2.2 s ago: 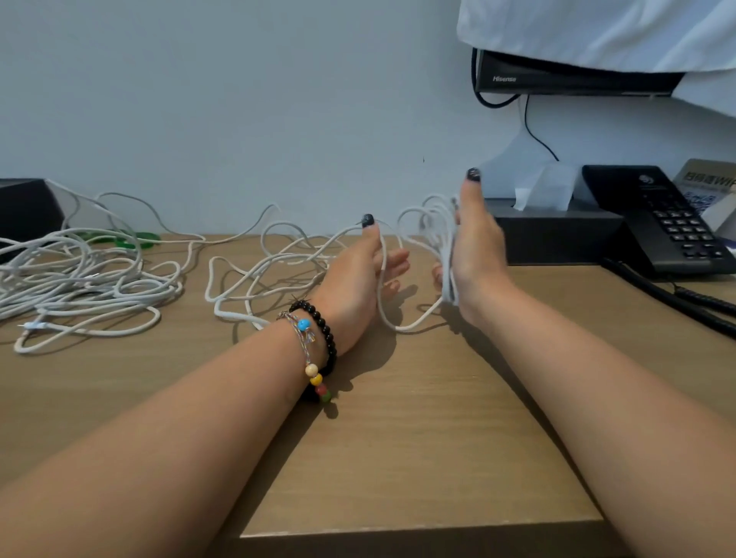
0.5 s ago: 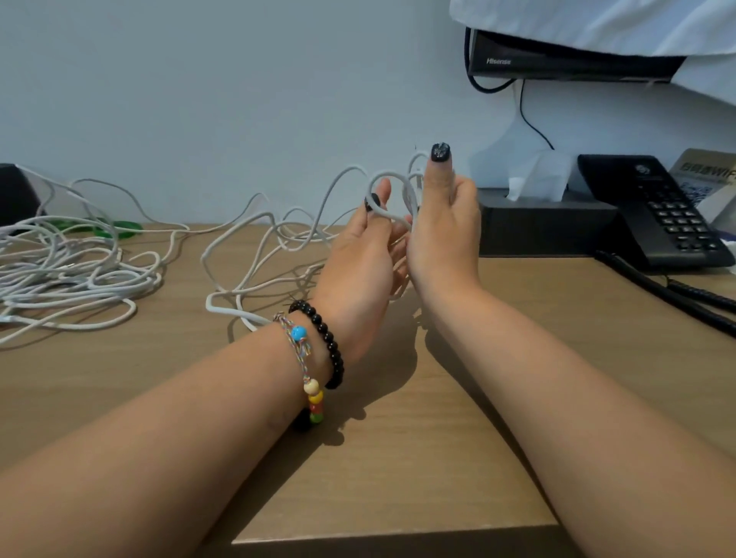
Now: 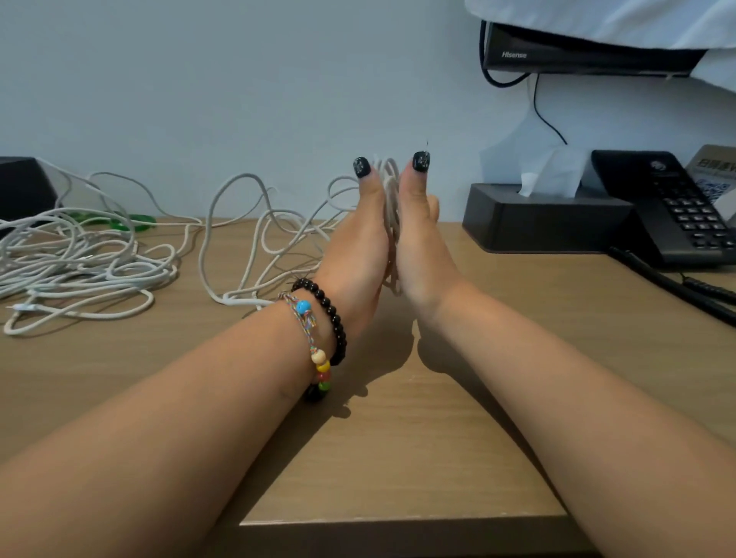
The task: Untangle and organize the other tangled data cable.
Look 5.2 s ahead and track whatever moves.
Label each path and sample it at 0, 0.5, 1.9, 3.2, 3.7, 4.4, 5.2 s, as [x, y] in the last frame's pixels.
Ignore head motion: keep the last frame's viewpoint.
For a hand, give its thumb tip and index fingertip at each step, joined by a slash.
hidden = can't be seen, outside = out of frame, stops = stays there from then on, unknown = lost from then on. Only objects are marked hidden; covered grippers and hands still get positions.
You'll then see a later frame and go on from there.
white data cable: [390, 213] [357, 193] [322, 204] [319, 225] [292, 197] [278, 185] [295, 195]
left hand: [383, 162]/[412, 206] [379, 179]/[390, 217] [352, 172]/[362, 182] [363, 226]/[368, 242] [322, 172]/[332, 199] [336, 208]/[320, 216] [325, 210]/[322, 223]
right hand: [397, 150]/[367, 168] [364, 160]/[368, 174] [360, 227]/[357, 203] [365, 244]/[345, 251] [353, 246]/[359, 268] [383, 247]/[367, 259] [394, 200]/[394, 240]

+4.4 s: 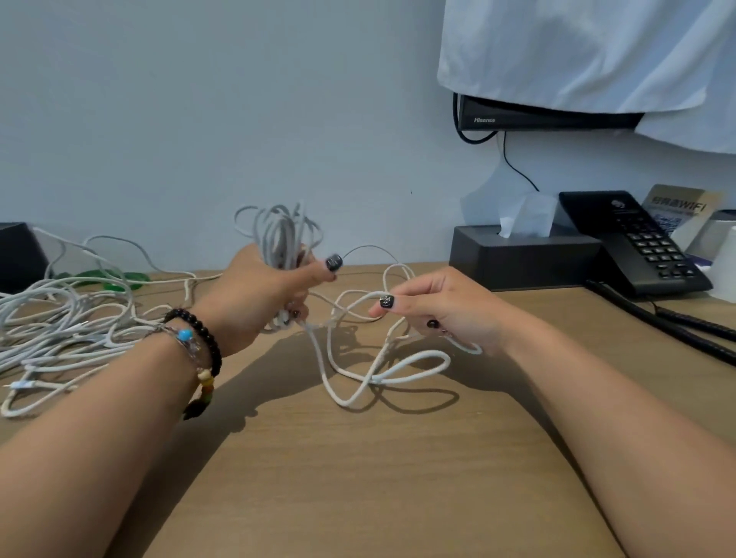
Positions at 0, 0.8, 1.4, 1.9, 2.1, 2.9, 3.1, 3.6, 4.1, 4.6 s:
white data cable: [283, 251] [297, 256] [257, 247] [289, 264] [300, 272] [245, 236] [268, 245] [327, 279] [343, 292] [339, 300]
left hand: [340, 270]/[322, 276] [326, 268]/[323, 279] [303, 246]/[290, 259] [341, 273]/[347, 277] [349, 282]/[363, 294] [289, 227]/[258, 246] [323, 277]/[296, 275] [359, 324]/[346, 328] [358, 327]/[356, 323] [332, 327]/[328, 319]
right hand: [384, 301]/[369, 314] [392, 259]/[392, 293] [368, 321]/[375, 340] [381, 281]/[371, 284] [370, 305]/[360, 307] [382, 311]/[383, 328] [376, 335]/[385, 351] [384, 284]/[372, 284] [387, 275]/[369, 245] [355, 276]/[336, 238]

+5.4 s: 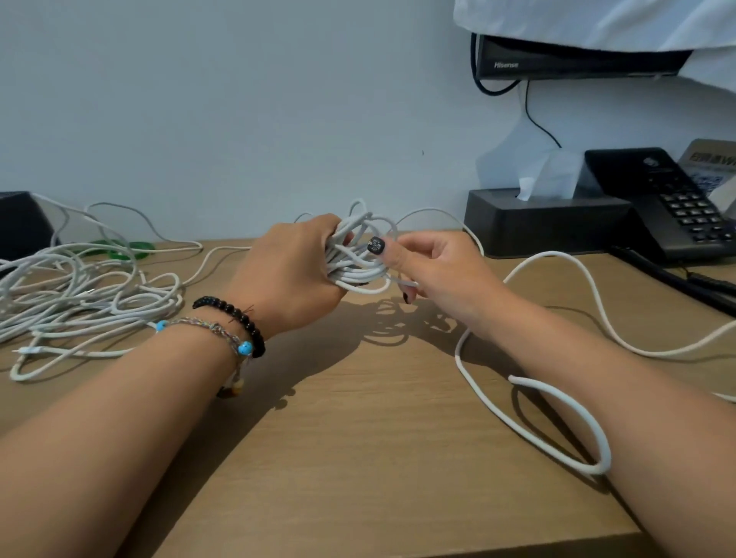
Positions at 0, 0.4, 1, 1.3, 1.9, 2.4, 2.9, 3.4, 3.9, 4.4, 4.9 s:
white data cable: [354, 253] [356, 254] [353, 246] [288, 229] [314, 220] [223, 203] [197, 197] [323, 249] [339, 226] [266, 202] [299, 223]
left hand: [348, 269]/[342, 256] [340, 265]/[347, 244] [360, 264]/[338, 272] [317, 213]/[304, 231] [359, 226]/[363, 228] [236, 159]/[249, 168] [218, 133]/[208, 165] [359, 277]/[372, 256] [357, 249]/[342, 254] [303, 208]/[298, 219] [342, 230]/[349, 235]
right hand: [376, 241]/[367, 254] [373, 253]/[371, 277] [380, 231]/[376, 257] [411, 199]/[397, 222] [355, 260]/[348, 283] [361, 250]/[356, 284] [387, 249]/[378, 269] [388, 234]/[375, 233] [385, 243]/[376, 240] [388, 239]/[373, 232] [342, 266]/[329, 258]

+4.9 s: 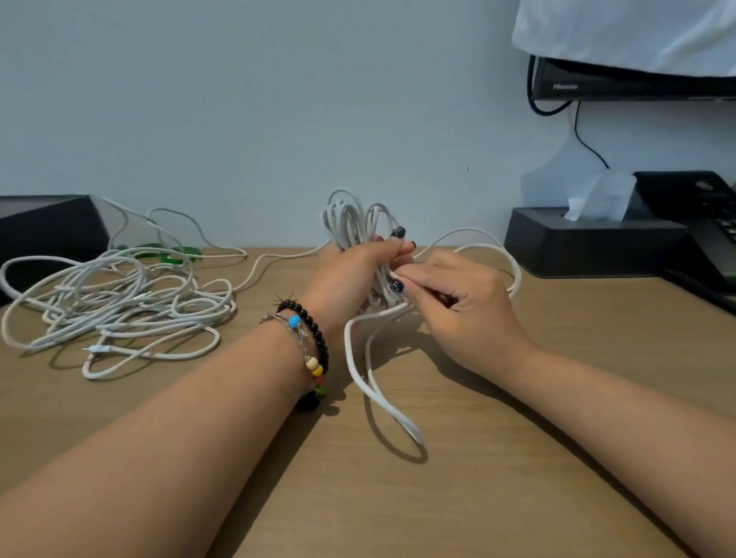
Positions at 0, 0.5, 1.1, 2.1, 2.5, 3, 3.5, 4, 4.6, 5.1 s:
white data cable: [360, 236] [378, 239] [305, 211] [403, 249] [387, 244] [325, 199] [381, 221] [365, 214] [256, 188] [261, 202]
left hand: [402, 244]/[406, 249] [415, 258]/[419, 240] [341, 202]/[335, 212] [447, 323]/[411, 289] [390, 280]/[373, 284] [370, 194]/[366, 209] [423, 227]/[446, 224] [421, 222]/[416, 204] [312, 175]/[308, 198] [295, 172]/[290, 187]
right hand: [403, 280]/[390, 271] [411, 283]/[400, 286] [431, 263]/[435, 281] [430, 288]/[420, 316] [442, 267]/[438, 287] [458, 241]/[440, 273] [448, 243]/[432, 312] [430, 264]/[429, 309] [404, 308]/[373, 312] [411, 309]/[394, 325]

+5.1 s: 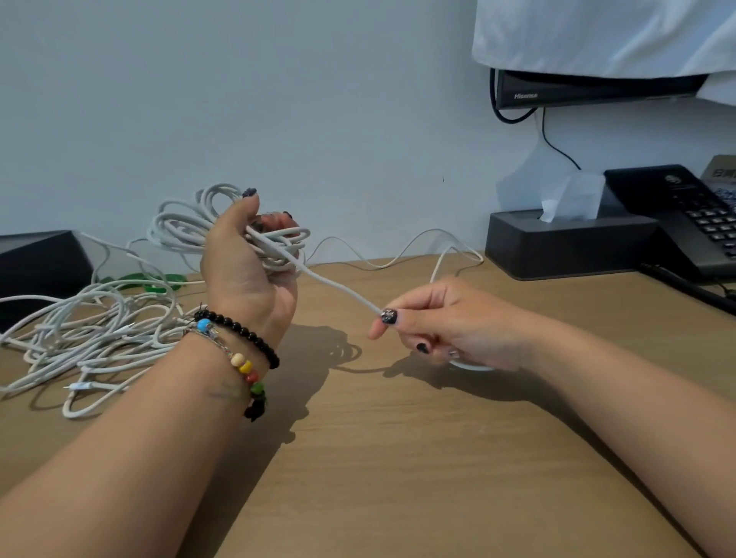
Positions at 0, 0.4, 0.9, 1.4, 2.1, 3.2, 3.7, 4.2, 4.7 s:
white data cable: [230, 230] [335, 259] [337, 250] [371, 282] [351, 258] [358, 258] [248, 231] [294, 242] [330, 249]
left hand: [264, 197]/[260, 213] [379, 265]/[372, 253] [384, 266]/[380, 250] [410, 324]/[410, 300] [357, 283]/[342, 244] [402, 264]/[401, 268] [245, 184]/[269, 211] [318, 205]/[330, 228] [369, 256]/[365, 261]
right hand: [387, 323]/[371, 341] [386, 325]/[400, 341] [402, 294]/[413, 311] [403, 292]/[411, 300] [462, 231]/[451, 242] [398, 302]/[390, 318] [396, 328]/[381, 349] [396, 343]/[395, 360] [414, 294]/[407, 310]

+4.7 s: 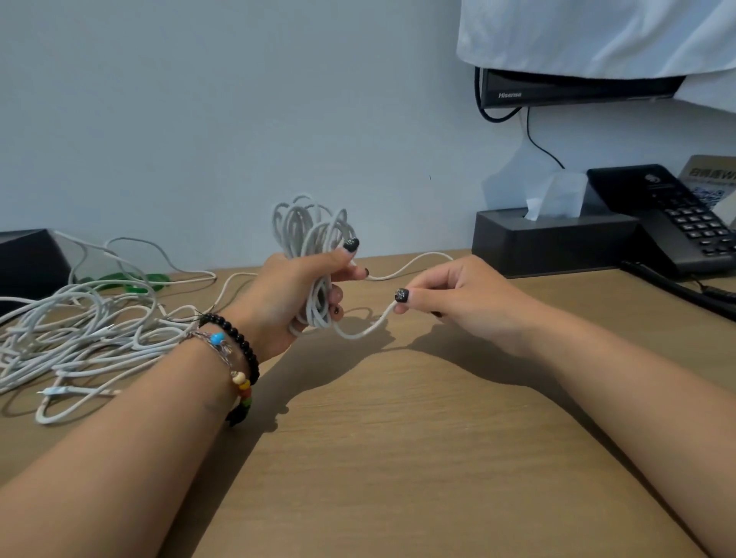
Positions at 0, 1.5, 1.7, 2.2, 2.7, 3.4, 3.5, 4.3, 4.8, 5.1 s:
white data cable: [315, 247] [314, 246] [325, 258] [347, 271] [340, 262] [209, 223] [183, 230] [359, 283] [305, 231] [296, 241]
left hand: [354, 255]/[350, 260] [352, 244]/[349, 262] [372, 265]/[371, 277] [388, 285]/[397, 272] [380, 274]/[394, 261] [241, 210]/[244, 220] [218, 213]/[225, 227] [404, 309]/[369, 311] [342, 246]/[337, 257] [344, 249]/[339, 265]
right hand: [400, 293]/[393, 309] [417, 246]/[402, 266] [407, 254]/[399, 283] [386, 281]/[398, 327] [376, 296]/[392, 346] [371, 303]/[374, 351] [368, 304]/[369, 347] [402, 265]/[385, 287] [421, 250]/[411, 260] [417, 256]/[396, 262]

